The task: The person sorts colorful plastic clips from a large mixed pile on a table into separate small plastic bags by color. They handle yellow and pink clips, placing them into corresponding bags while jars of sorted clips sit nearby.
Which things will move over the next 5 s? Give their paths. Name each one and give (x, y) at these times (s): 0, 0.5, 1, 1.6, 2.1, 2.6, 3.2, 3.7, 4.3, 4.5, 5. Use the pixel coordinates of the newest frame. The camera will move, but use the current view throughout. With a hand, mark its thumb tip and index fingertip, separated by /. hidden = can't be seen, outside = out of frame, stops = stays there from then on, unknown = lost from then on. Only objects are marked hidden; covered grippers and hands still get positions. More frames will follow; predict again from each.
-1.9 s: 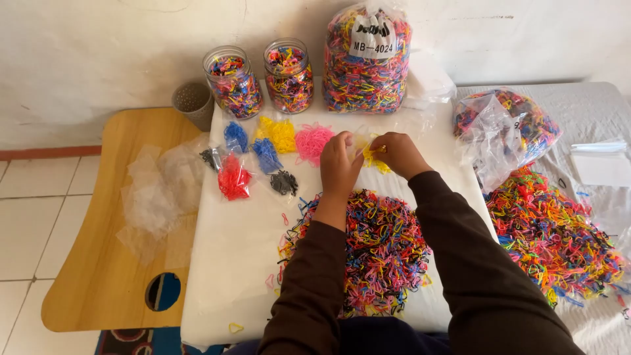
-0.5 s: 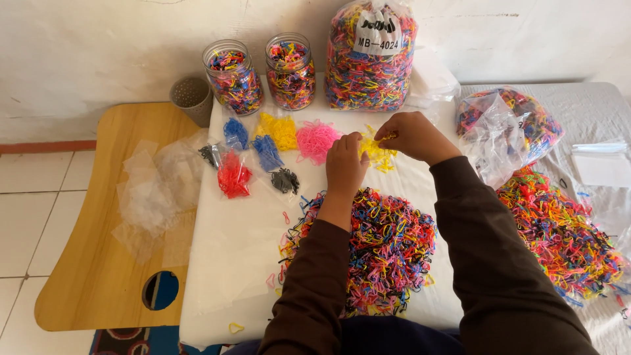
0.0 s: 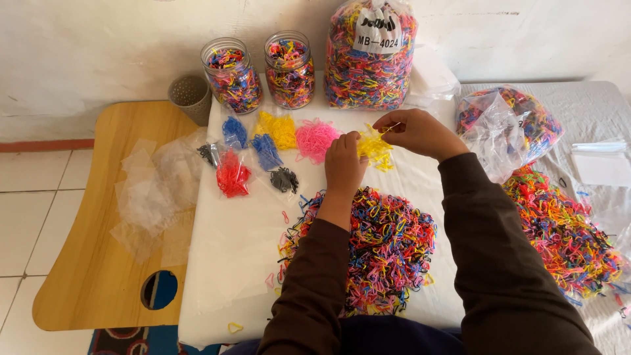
small clear plastic bag: (364, 144) (365, 144) (360, 144) (367, 148) (366, 149) (350, 143) (329, 141) (353, 141) (361, 145) stops
left hand: (364, 154)/(357, 137) (369, 153)/(358, 137) (366, 150)/(352, 132) (376, 162)/(368, 135) (378, 160)/(367, 132) (361, 145)/(349, 129) (341, 140)/(326, 129) (357, 147)/(347, 134) (362, 153)/(355, 136) stops
right hand: (383, 138)/(378, 126) (375, 136)/(374, 129) (367, 136)/(371, 136) (377, 136)/(377, 139) (373, 151)/(374, 150) (368, 142)/(361, 128) (354, 161)/(355, 157) (375, 161)/(371, 152) (376, 133)/(377, 123) (375, 140)/(373, 130) (380, 142)/(377, 134)

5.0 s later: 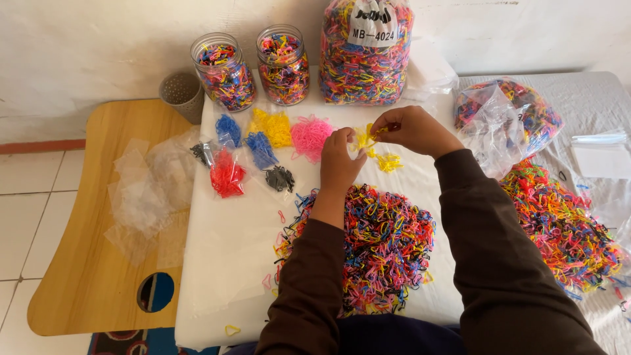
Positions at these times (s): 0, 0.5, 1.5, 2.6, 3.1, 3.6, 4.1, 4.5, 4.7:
small clear plastic bag: (359, 143) (360, 144) (318, 139) (321, 140) (323, 140) (349, 141) (355, 147) stops
bunch of yellow clips: (367, 140) (365, 144) (318, 143) (321, 144) (322, 144) (345, 147) (351, 152) (353, 154) (356, 153)
left hand: (361, 151)/(353, 134) (365, 153)/(356, 133) (331, 131)/(312, 129) (336, 132)/(317, 128) (337, 133)/(319, 128) (356, 142)/(344, 129) (362, 147)/(352, 133) (363, 152)/(355, 136) (366, 152)/(357, 136)
right hand: (378, 139)/(374, 130) (380, 137)/(369, 126) (354, 153)/(349, 146) (369, 159)/(368, 154) (381, 174)/(371, 134) (369, 157)/(368, 155) (387, 159)/(381, 156) (388, 141)/(386, 132) (382, 132)/(377, 122)

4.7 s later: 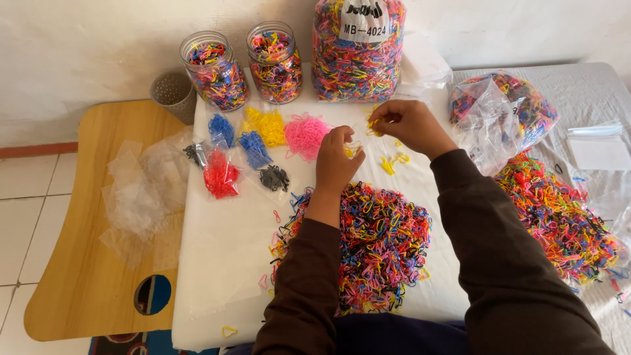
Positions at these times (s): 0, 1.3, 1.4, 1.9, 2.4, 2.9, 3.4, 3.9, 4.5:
small clear plastic bag: (353, 146) (358, 146) (358, 146) (355, 143) (332, 131) (323, 131) (331, 130) (337, 129) (338, 132)
bunch of yellow clips: (351, 151) (358, 149) (358, 149) (354, 146) (331, 133) (322, 133) (330, 131) (336, 131) (337, 134)
left hand: (360, 150)/(351, 134) (367, 154)/(355, 132) (367, 154)/(355, 132) (366, 148)/(349, 128) (341, 136)/(326, 122) (331, 131)/(315, 120) (338, 133)/(324, 119) (343, 134)/(329, 119) (348, 136)/(332, 121)
right hand: (376, 128)/(371, 119) (367, 134)/(368, 129) (368, 132)/(368, 125) (373, 123)/(370, 116) (359, 111)/(355, 103) (369, 140)/(354, 136) (378, 163)/(371, 136) (399, 146)/(394, 139) (396, 170)/(388, 159)

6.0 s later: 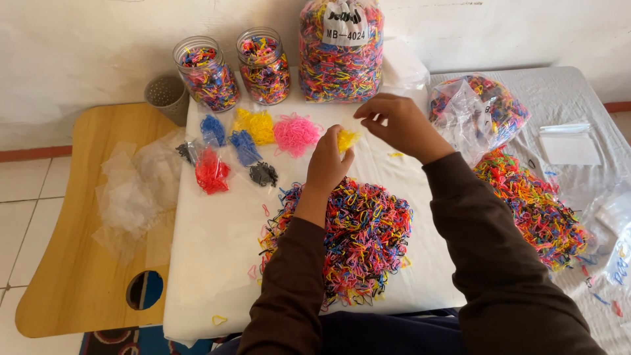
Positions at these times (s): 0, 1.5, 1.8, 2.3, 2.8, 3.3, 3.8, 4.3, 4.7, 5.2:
small clear plastic bag: (346, 138) (366, 145) (340, 137) (209, 182) (210, 179) (214, 203) stops
bunch of yellow clips: (345, 140) (366, 147) (339, 140) (211, 186) (213, 183) (214, 207) stops
small clear plastic bag: hidden hidden hidden hidden hidden hidden (209, 249) (192, 236) (196, 233) (211, 249)
left hand: (352, 149)/(341, 128) (370, 161)/(363, 135) (344, 147)/(342, 126) (218, 188)/(205, 177) (215, 183)/(194, 173) (205, 189)/(180, 177) (220, 254)/(206, 232) (199, 252)/(183, 242) (195, 243)/(190, 246) (216, 236)/(215, 234)
right hand: (364, 124)/(359, 115) (373, 131)/(376, 127) (355, 139)/(349, 111) (394, 290)/(383, 275) (395, 290)/(387, 282) (393, 274)/(388, 267) (396, 272)/(392, 265) (395, 268)/(391, 261) stops

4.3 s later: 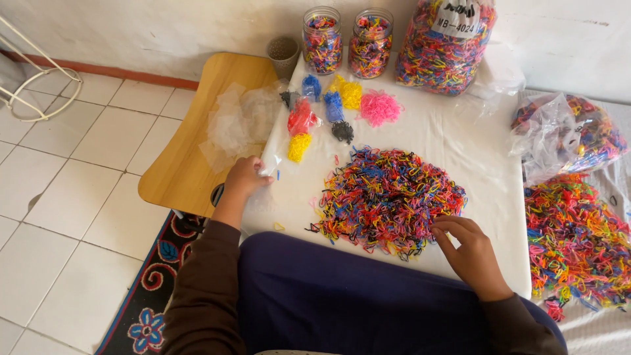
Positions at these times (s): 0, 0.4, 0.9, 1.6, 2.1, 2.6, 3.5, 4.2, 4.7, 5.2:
small clear plastic bag: (269, 166) (274, 163) (283, 178) (391, 155) (396, 167) (399, 179) (395, 167) (397, 172) (398, 176) (396, 183)
left hand: (272, 179)/(261, 169) (272, 170)/(267, 172) (290, 168)/(289, 167) (380, 159)/(377, 161) (392, 166)/(376, 152) (405, 189)/(399, 184) (394, 176)/(387, 186) (385, 171)/(380, 163) (386, 178)/(382, 175) (405, 235)/(421, 182)
right hand: (435, 233)/(433, 227) (435, 234)/(435, 228) (433, 232)/(433, 224) (405, 167)/(414, 160) (406, 192)/(413, 200) (399, 206)/(398, 203) (403, 204)/(399, 198) (413, 199)/(404, 190) (412, 196)/(407, 185) (396, 213)/(396, 215)

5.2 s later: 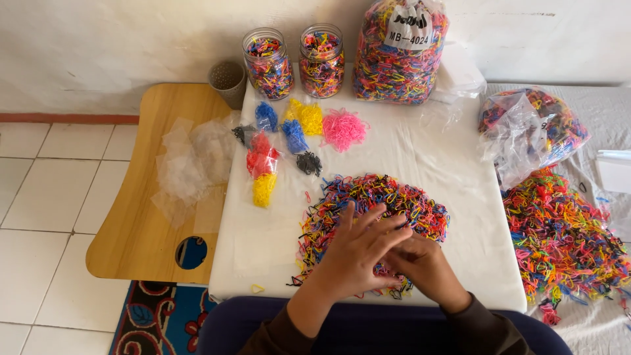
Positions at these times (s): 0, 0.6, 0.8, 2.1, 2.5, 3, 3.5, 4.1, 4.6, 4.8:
small clear plastic bag: (380, 227) (380, 242) (380, 246) (374, 242) (283, 209) (240, 204) (251, 199) (320, 123) (329, 125) (330, 126)
left hand: (399, 285)/(408, 231) (387, 252)/(390, 235) (391, 248)/(384, 233) (389, 247)/(379, 237) (300, 197)/(288, 192) (256, 190)/(244, 186) (269, 185)/(253, 181) (333, 120)/(318, 109) (340, 129)/(326, 113) (341, 131)/(328, 113)
right hand: (385, 255)/(385, 258) (379, 258)/(377, 250) (397, 250)/(390, 241) (393, 262)/(389, 245) (330, 286)/(324, 271) (253, 292)/(253, 290) (288, 242)/(286, 242) (355, 153)/(355, 137) (353, 137)/(347, 122) (356, 133)/(350, 126)

